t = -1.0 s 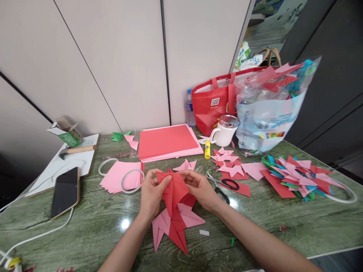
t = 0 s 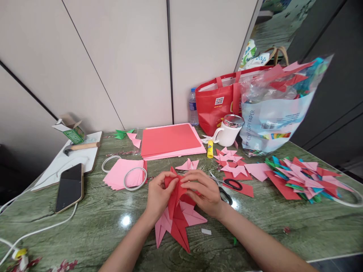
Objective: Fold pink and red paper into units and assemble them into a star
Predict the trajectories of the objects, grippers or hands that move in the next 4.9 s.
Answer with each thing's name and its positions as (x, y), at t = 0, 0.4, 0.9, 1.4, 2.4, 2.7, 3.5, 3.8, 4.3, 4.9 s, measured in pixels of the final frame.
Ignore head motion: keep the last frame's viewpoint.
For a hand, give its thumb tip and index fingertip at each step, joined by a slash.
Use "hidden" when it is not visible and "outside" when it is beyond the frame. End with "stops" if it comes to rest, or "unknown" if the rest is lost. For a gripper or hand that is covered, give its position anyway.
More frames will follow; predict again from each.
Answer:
red folded paper unit: (174, 191) (174, 195) (175, 194) (178, 190) (182, 190) (183, 190) (174, 179) (182, 178) (183, 177) (190, 174)
left hand: (178, 179)/(177, 178) (183, 181)/(182, 180) (185, 181)/(183, 180) (182, 179)/(177, 175) (177, 181)/(177, 174) (177, 181)/(177, 176) (171, 176)/(161, 165) (173, 182)/(176, 178) (172, 183)/(176, 177) (180, 186)/(185, 178)
right hand: (186, 189)/(180, 188) (187, 187)/(180, 179) (187, 184)/(181, 177) (187, 185)/(182, 175) (191, 185)/(184, 184) (190, 186)/(185, 185) (185, 186)/(182, 174) (195, 179)/(190, 178) (183, 186)/(183, 176) (195, 181)/(191, 175)

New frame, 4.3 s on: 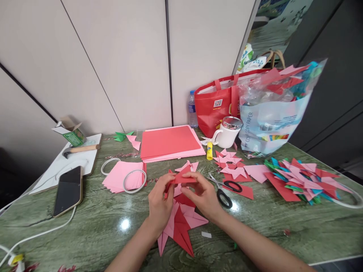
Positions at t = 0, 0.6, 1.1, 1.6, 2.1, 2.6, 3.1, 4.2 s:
red folded paper unit: (183, 180) (189, 176) (190, 177) (190, 177) (188, 176) (188, 176) (187, 176) (185, 174)
left hand: (172, 186)/(176, 179) (180, 188)/(185, 180) (184, 191)/(186, 180) (184, 190)/(185, 178) (185, 190)/(184, 179) (185, 191)/(185, 181) (178, 187)/(184, 182) (176, 184)/(182, 189)
right hand: (183, 188)/(183, 178) (195, 183)/(190, 177) (195, 184)/(190, 176) (190, 184)/(191, 180) (191, 184)/(191, 177) (190, 186)/(186, 183) (189, 187)/(185, 183) (184, 190)/(183, 189)

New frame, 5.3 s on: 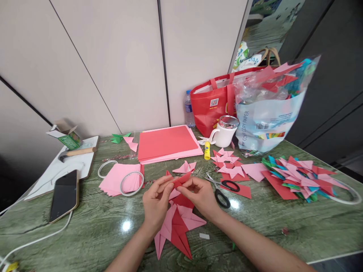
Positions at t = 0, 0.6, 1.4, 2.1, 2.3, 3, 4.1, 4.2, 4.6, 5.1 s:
red folded paper unit: (181, 180) (177, 191) (177, 183) (176, 191) (175, 191) (156, 180) (152, 193) (152, 193) (156, 189) (161, 190)
left hand: (172, 184)/(171, 178) (177, 185)/(170, 172) (180, 187)/(174, 182) (176, 182)/(173, 190) (175, 181)/(170, 191) (157, 171)/(155, 175) (152, 186)/(151, 183) (151, 185)/(150, 182) (154, 181)/(154, 179) (154, 180)/(158, 180)
right hand: (178, 188)/(183, 191) (180, 187)/(180, 184) (181, 181)/(181, 185) (178, 187)/(180, 188) (178, 188)/(182, 196) (196, 169)/(195, 166) (195, 171)/(189, 168) (194, 172)/(189, 169) (177, 188)/(169, 183) (173, 195)/(167, 192)

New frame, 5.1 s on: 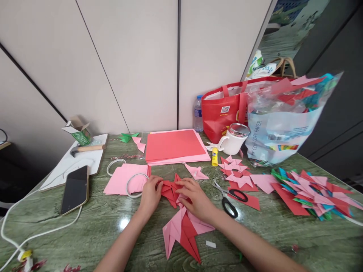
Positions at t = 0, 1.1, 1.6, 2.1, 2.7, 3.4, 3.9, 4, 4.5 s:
left hand: (162, 182)/(166, 181) (170, 201)/(173, 187) (172, 200)/(174, 186) (171, 200)/(174, 187) (174, 237)/(175, 189) (176, 238)/(176, 188) (173, 237)/(174, 190) (173, 235)/(175, 189) (171, 230)/(175, 191)
right hand: (180, 198)/(174, 195) (186, 190)/(178, 188) (199, 179)/(191, 177) (183, 213)/(176, 188) (181, 219)/(173, 192) (178, 217)/(173, 186) (179, 216)/(173, 187) (179, 216)/(172, 187) (177, 214)/(173, 189)

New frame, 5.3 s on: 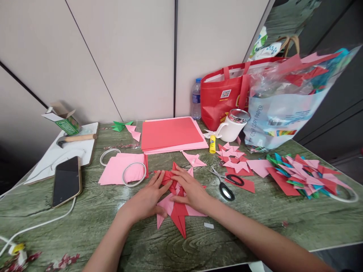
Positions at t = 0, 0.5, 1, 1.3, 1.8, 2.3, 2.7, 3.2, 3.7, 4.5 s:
left hand: (163, 212)/(174, 181) (163, 213)/(175, 185) (161, 210)/(176, 184) (161, 209)/(175, 180) (160, 208)/(172, 177) (161, 209)/(170, 173) (161, 210)/(169, 172) (162, 211)/(170, 171) (161, 213)/(168, 173) (162, 214)/(171, 171)
right hand: (172, 199)/(169, 179) (174, 194)/(175, 164) (181, 208)/(174, 183) (180, 207)/(175, 181) (180, 208)/(175, 183) (180, 208)/(175, 183) (180, 210)/(175, 182) (178, 178)/(171, 170) stops

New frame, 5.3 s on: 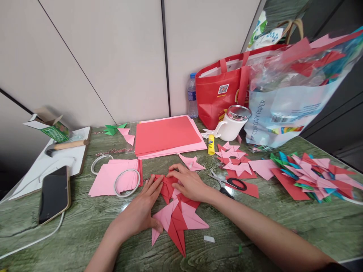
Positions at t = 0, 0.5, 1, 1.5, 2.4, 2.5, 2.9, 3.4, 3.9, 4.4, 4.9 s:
left hand: (160, 226)/(167, 179) (159, 225)/(168, 181) (159, 223)/(166, 183) (158, 221)/(167, 184) (160, 222)/(168, 188) (159, 221)/(167, 187) (163, 222)/(169, 187) (168, 221)/(169, 187) (169, 220)/(175, 190) (168, 218)/(178, 191) (168, 219)/(176, 194)
right hand: (175, 185)/(168, 178) (175, 185)/(168, 178) (174, 185)/(167, 177) (176, 185)/(168, 179) (176, 219)/(168, 196) (175, 219)/(168, 195) (174, 218)/(167, 195) (180, 209)/(173, 188) (193, 224)/(187, 199) (191, 223)/(187, 197) (192, 226)/(186, 201)

